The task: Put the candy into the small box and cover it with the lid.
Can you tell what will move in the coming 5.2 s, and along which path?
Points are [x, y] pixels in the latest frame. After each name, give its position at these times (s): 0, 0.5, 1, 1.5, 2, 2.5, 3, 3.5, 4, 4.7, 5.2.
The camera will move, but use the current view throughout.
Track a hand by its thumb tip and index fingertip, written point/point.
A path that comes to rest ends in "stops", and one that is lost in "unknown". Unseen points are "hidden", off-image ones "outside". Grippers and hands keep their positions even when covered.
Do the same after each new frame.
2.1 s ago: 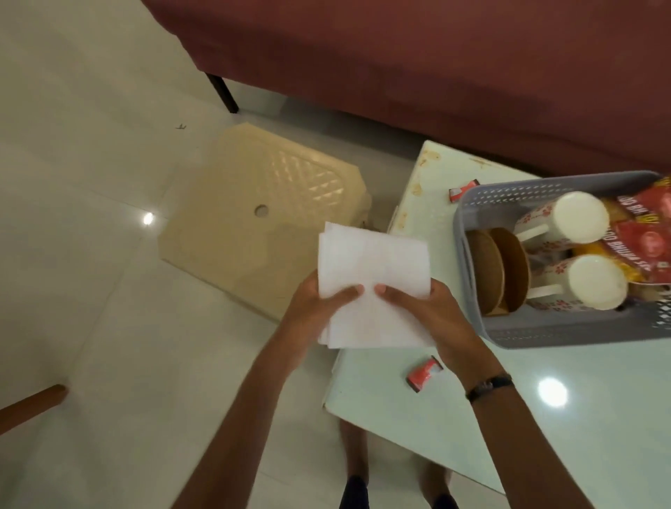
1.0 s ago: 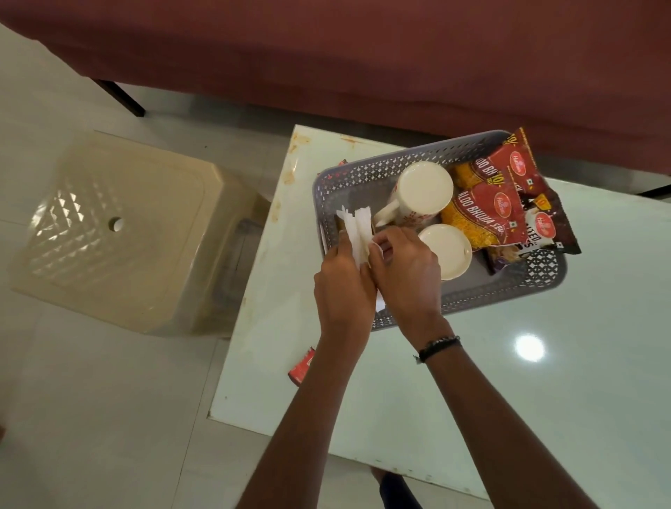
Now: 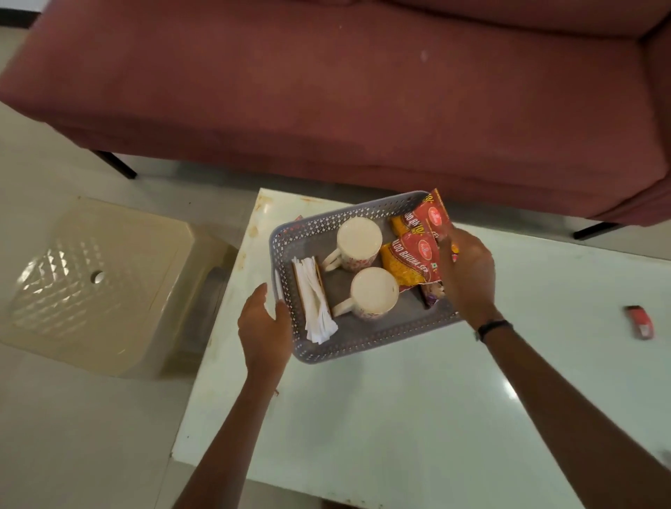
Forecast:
grey plastic basket tray: [369, 277] [370, 278] [412, 297] [536, 365] [522, 388] [503, 367] [508, 368] [514, 367] stops
left hand: [281, 295]/[266, 283] [281, 291]/[284, 292] [296, 287]/[300, 283] [421, 341]/[419, 322] [430, 366]/[453, 370] [408, 348]/[411, 339] [409, 350]/[409, 341] [507, 370]/[508, 345] outside outside outside
right hand: [447, 235]/[444, 225] [462, 237]/[451, 240] [551, 273]/[531, 270] outside [655, 407]/[637, 393] [634, 384]/[618, 370] [636, 385]/[621, 370] outside/[662, 377] outside outside outside

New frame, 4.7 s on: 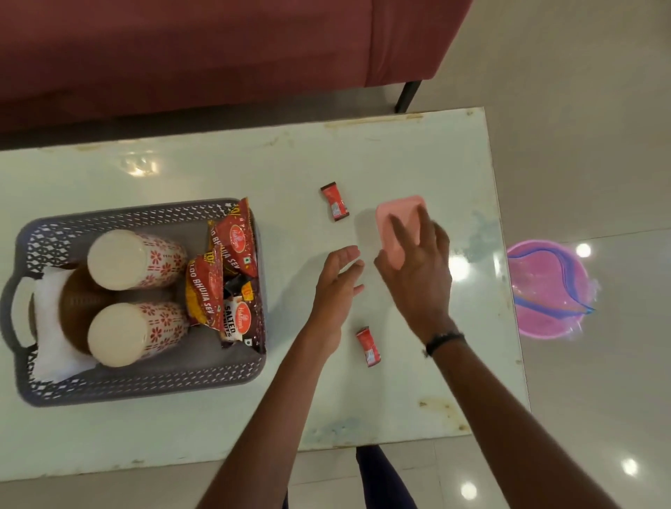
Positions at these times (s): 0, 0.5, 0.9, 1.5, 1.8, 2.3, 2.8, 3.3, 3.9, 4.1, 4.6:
small clear plastic box: [398, 237] [356, 308] [341, 315] [351, 284] [339, 270] [334, 266] stops
pink box lid: [403, 229] [366, 302] [360, 312] [377, 281] [405, 266] [424, 256] [402, 265] stops
red wrapped candy: [368, 346] [368, 346] [368, 346] [368, 346] [368, 346] [368, 346] [368, 346] [370, 323] [339, 268] [333, 267] [333, 267]
red wrapped candy: [334, 202] [334, 202] [334, 202] [334, 202] [334, 202] [334, 202] [334, 202] [334, 202] [337, 204] [339, 204] [338, 272]
left hand: [361, 262]/[361, 248] [339, 278]/[361, 278] [316, 288]/[345, 290] [352, 277]/[342, 263] [318, 266]/[320, 254] [319, 277]/[304, 253] [317, 279]/[302, 258] [314, 331]/[313, 311] [332, 198]/[344, 178] [336, 202]/[334, 193] [333, 267]/[324, 248]
right hand: [383, 251]/[394, 217] [333, 329]/[356, 287] [349, 339]/[353, 295] [372, 295]/[371, 265] [419, 271]/[405, 256] [432, 261]/[425, 253] [417, 282]/[440, 276] [363, 328]/[373, 322] [342, 273]/[347, 259] [345, 273]/[348, 260] [355, 261]/[352, 255]

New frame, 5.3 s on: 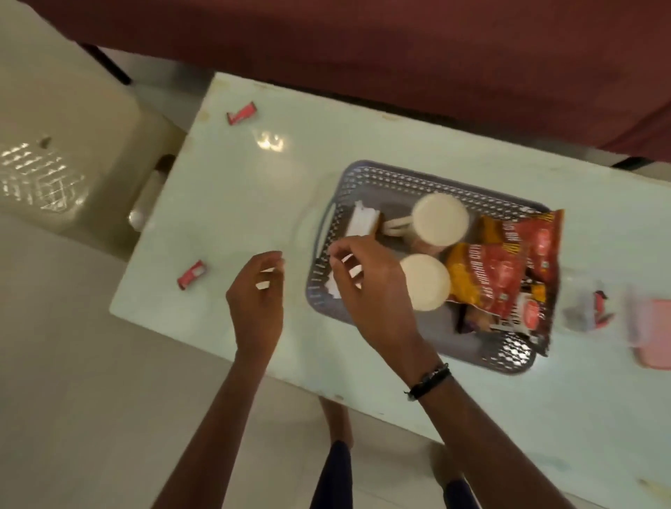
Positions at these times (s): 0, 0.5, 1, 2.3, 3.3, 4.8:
small clear plastic box: [598, 309] [598, 309] [598, 309] [598, 309] [598, 309] [611, 305]
pink box lid: [654, 334] [654, 334] [654, 334] [654, 334] [654, 334] [596, 300]
red wrapped candy: [192, 275] [190, 268] [219, 206] [365, 254] [638, 332] hidden
red wrapped candy: [241, 113] [241, 113] [241, 113] [386, 253] [656, 301] hidden
left hand: [277, 266]/[280, 256] [204, 274]/[197, 266] [240, 214]/[225, 219] [373, 256]/[376, 253] [606, 319]/[598, 307] [594, 308]/[590, 289]
right hand: [339, 258]/[333, 251] [237, 250]/[230, 246] [239, 176]/[230, 128] [386, 257]/[375, 255] outside [613, 297]/[645, 280]

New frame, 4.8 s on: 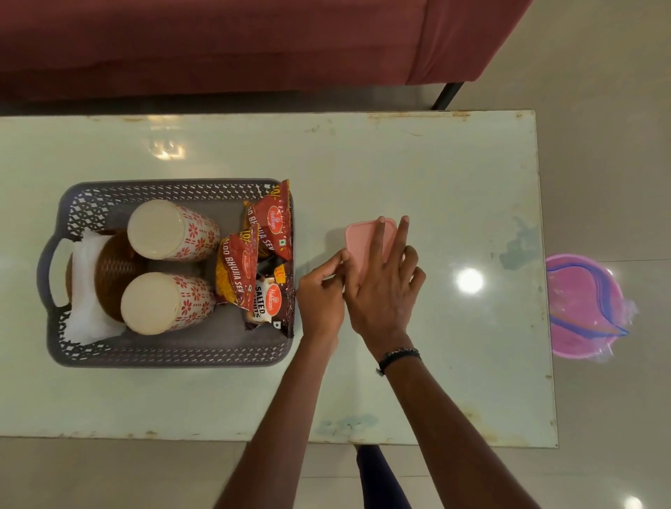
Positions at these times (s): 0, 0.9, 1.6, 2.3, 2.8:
small clear plastic box: [368, 257] [367, 258] [370, 262] [339, 268] [322, 274]
pink box lid: [371, 252] [370, 255] [371, 260] [342, 264] [324, 270]
left hand: [344, 268]/[343, 249] [358, 247]/[340, 215] [349, 236]/[349, 227] [363, 342]/[357, 298] [354, 358]/[338, 314]
right hand: [350, 254]/[384, 224] [351, 268]/[388, 230] [394, 214]/[388, 222] [362, 265]/[369, 246] [341, 272]/[353, 248]

